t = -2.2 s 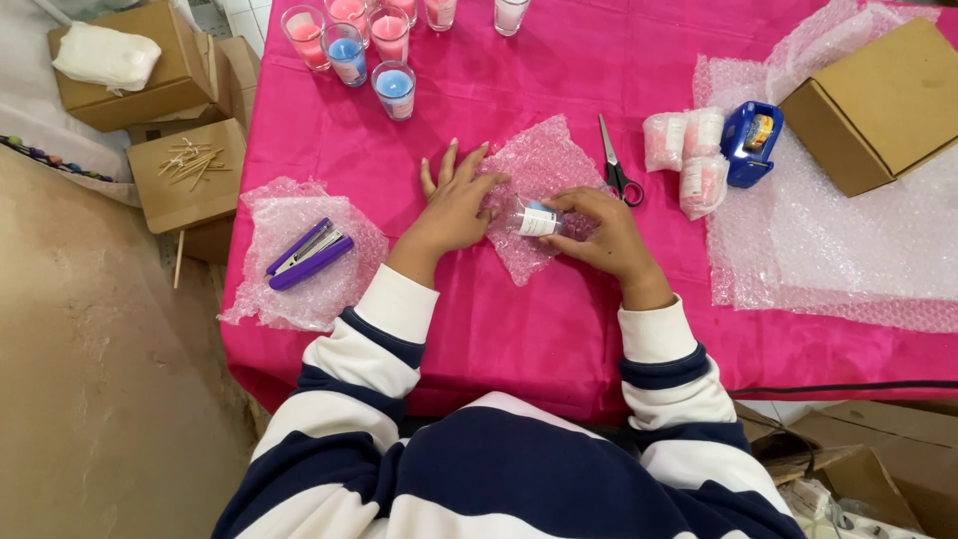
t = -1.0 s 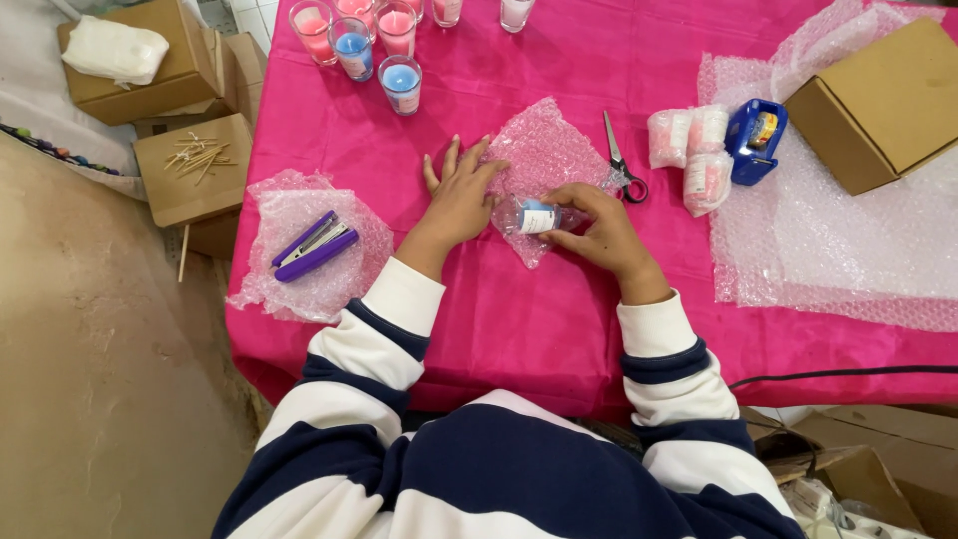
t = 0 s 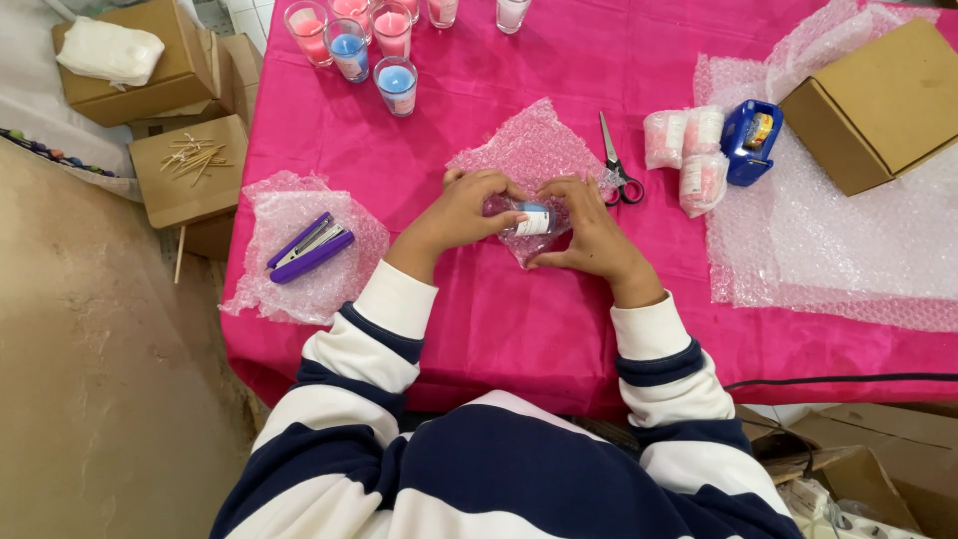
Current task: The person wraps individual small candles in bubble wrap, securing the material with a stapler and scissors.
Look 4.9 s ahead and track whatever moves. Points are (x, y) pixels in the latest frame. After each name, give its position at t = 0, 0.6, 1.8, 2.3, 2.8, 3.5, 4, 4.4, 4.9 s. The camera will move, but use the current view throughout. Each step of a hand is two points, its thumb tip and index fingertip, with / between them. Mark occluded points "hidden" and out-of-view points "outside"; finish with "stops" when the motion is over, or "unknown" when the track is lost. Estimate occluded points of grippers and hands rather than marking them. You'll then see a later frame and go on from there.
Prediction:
black-handled scissors: (615, 165) (615, 165) (615, 165) (615, 165) (615, 165) (615, 165) (615, 165) (610, 147) (609, 143)
left hand: (524, 220)/(523, 199) (523, 213)/(524, 197) (523, 254)/(526, 194) (524, 232)/(528, 197) (525, 222)/(528, 199) (527, 211)/(526, 178) (527, 240)/(527, 192) stops
right hand: (529, 263)/(541, 197) (526, 253)/(524, 241) (526, 233)/(528, 228) (529, 228)/(540, 204) (529, 223)/(547, 202) (534, 220)/(540, 203) (529, 236)/(539, 199) (564, 187)/(593, 162) (574, 180)/(599, 167)

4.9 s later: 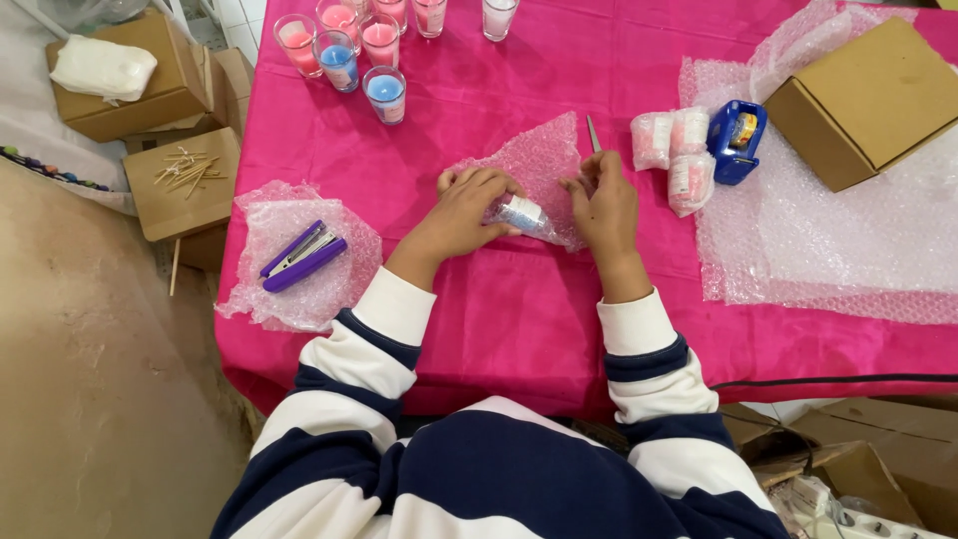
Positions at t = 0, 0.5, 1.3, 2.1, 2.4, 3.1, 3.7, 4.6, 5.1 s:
small bubble wrap sheet: (537, 181) (541, 194) (536, 191) (540, 199) (540, 200) (541, 199) (535, 201) (525, 212) (525, 216)
left hand: (519, 237)/(517, 195) (524, 231)/(521, 201) (522, 237)/(521, 195) (523, 237)/(520, 198) (523, 239)/(520, 200) (519, 248)/(519, 205) (521, 242)/(519, 205) (518, 252)/(512, 157) (518, 244)/(517, 193)
right hand: (563, 182)/(587, 168) (569, 188)/(595, 166) (525, 236)/(536, 207) (567, 190)/(577, 189) (565, 191)/(573, 192) (568, 186)/(575, 188) (557, 196)/(564, 196) (537, 236)/(561, 201) (534, 231)/(540, 188)

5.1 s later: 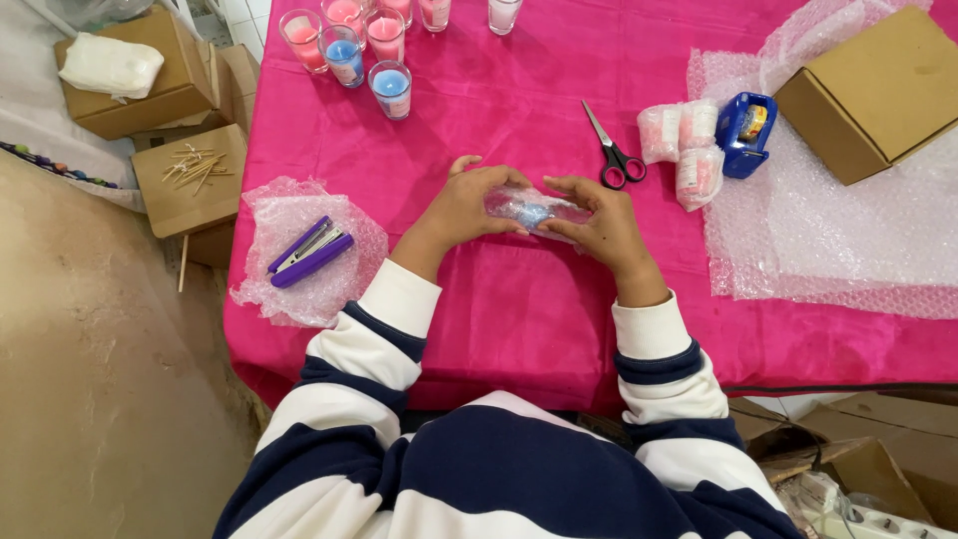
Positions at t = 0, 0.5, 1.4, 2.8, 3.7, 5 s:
blue candle in a small glass: (530, 214) (530, 215) (534, 204) (537, 190) stops
small bubble wrap sheet: (533, 210) (533, 212) (534, 201) (532, 187) (530, 190) (548, 182)
left hand: (526, 238)/(525, 187) (527, 233)/(527, 198) (527, 222)/(530, 188) (528, 198)/(534, 185) (538, 208)/(529, 182) (522, 196)/(529, 190)
right hand: (542, 226)/(548, 181) (543, 223)/(549, 205) (543, 224)/(549, 195) (542, 206)/(546, 178) (563, 193)/(556, 175) (760, 134)/(762, 139)

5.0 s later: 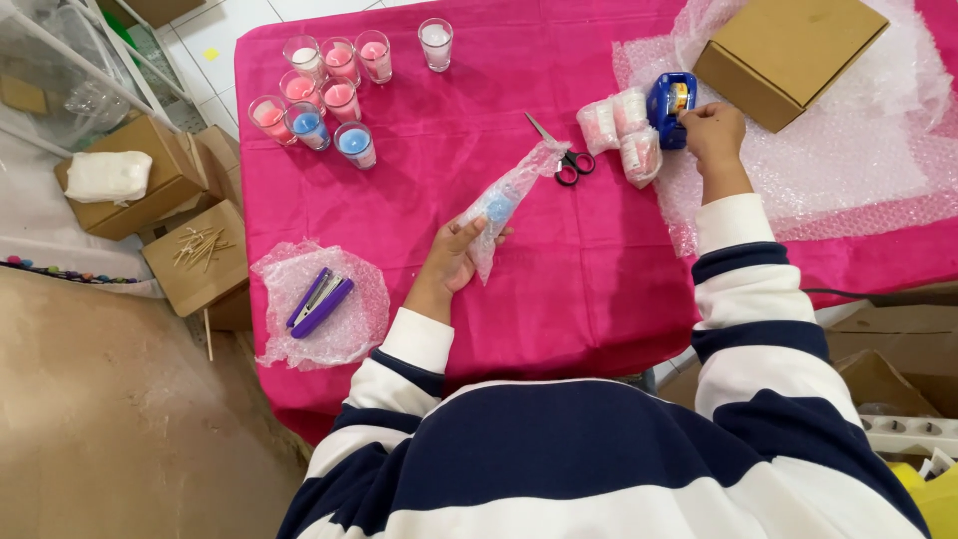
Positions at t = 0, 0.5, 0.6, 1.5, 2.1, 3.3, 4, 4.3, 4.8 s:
blue candle in a small glass: (495, 207) (496, 207) (497, 207) (502, 200) (502, 188) (494, 184) (490, 186) (495, 188) (494, 194)
small bubble wrap sheet: (504, 199) (503, 199) (504, 199) (510, 192) (507, 183) stops
left hand: (485, 217)/(491, 209) (486, 216)/(492, 206) (486, 216)/(492, 206) (497, 208)/(494, 203) (501, 199)/(491, 194) (501, 214)/(469, 178) (486, 206)/(470, 189) (480, 197)/(480, 197) (478, 197)/(485, 202)
right hand: (686, 109)/(688, 113) (690, 122)/(691, 120) (689, 125)/(691, 122) (679, 140)/(678, 141) (580, 165)/(578, 164) (508, 194)/(527, 166) (499, 196)/(528, 172) (492, 195)/(524, 175) (493, 204)/(520, 181)

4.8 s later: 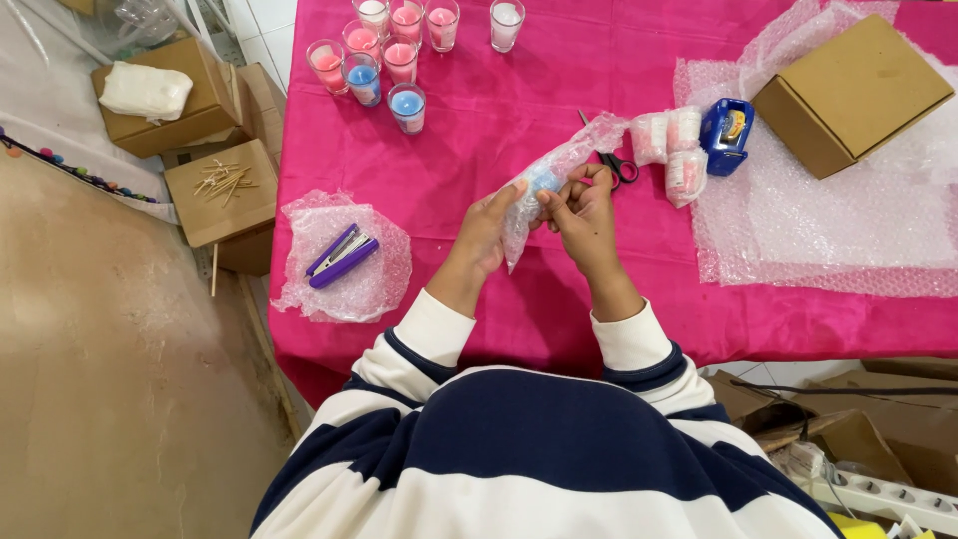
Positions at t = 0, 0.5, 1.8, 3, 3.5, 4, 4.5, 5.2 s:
blue candle in a small glass: (543, 183) (538, 180) (551, 137) (549, 149) (542, 151) (547, 151) (546, 157) (541, 157)
small bubble wrap sheet: (551, 174) (548, 172) (554, 134) (550, 139) (544, 144) (548, 143) (546, 150) (541, 152)
left hand: (527, 182)/(530, 189) (524, 179)/(532, 187) (536, 144)/(524, 122) (535, 139)/(536, 126) (528, 136)/(523, 124) (531, 133)/(523, 118) (544, 139)/(536, 132) (531, 137)/(518, 117)
right hand: (541, 192)/(572, 174) (550, 185)/(576, 166) (537, 152)/(541, 152) (566, 144)/(578, 127) (558, 148)/(574, 128) (556, 149)/(584, 134) (555, 148)/(578, 131) (548, 153)/(556, 133)

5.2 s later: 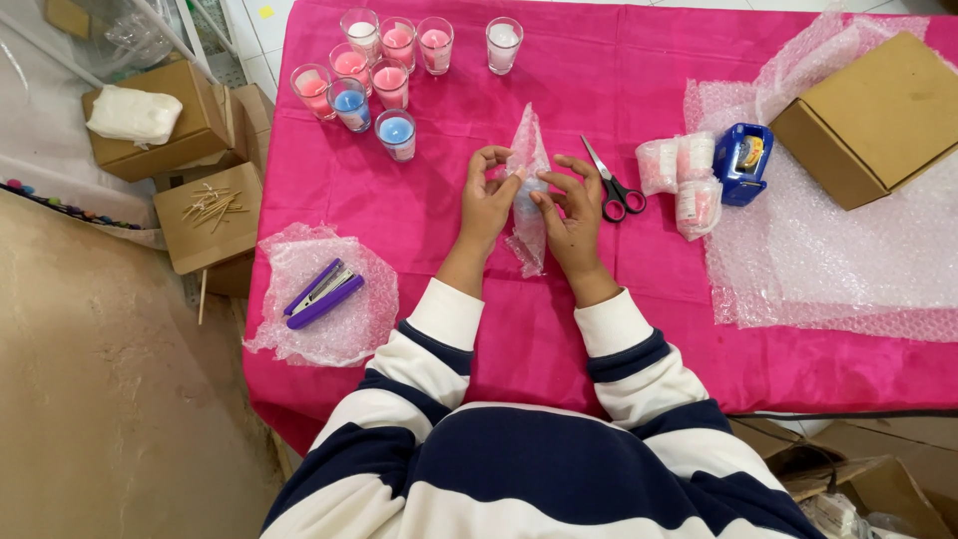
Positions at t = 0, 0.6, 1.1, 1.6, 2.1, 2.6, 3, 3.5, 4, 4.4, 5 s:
blue candle in a small glass: (528, 193) (531, 192) (533, 191) (533, 192) (537, 192) (533, 196) (529, 202) (517, 213) stops
small bubble wrap sheet: (528, 187) (531, 191) (533, 191) (533, 192) (537, 192) (533, 196) (529, 202) (517, 213) stops
left hand: (518, 170)/(504, 149) (521, 171)/(518, 166) (514, 161)/(505, 150) (523, 169)/(514, 164) (528, 171)/(526, 168) (529, 174)/(523, 174) (516, 164)/(515, 161) (508, 160)/(506, 158) (504, 169)/(502, 158) (493, 170)/(496, 149) (508, 178)/(501, 153)
right hand: (535, 190)/(543, 169) (540, 188)/(549, 170) (550, 187)/(558, 170) (550, 188)/(562, 173) (555, 182)/(558, 170) (550, 185)/(545, 171) (526, 198)/(536, 184) (513, 215)/(519, 201) stops

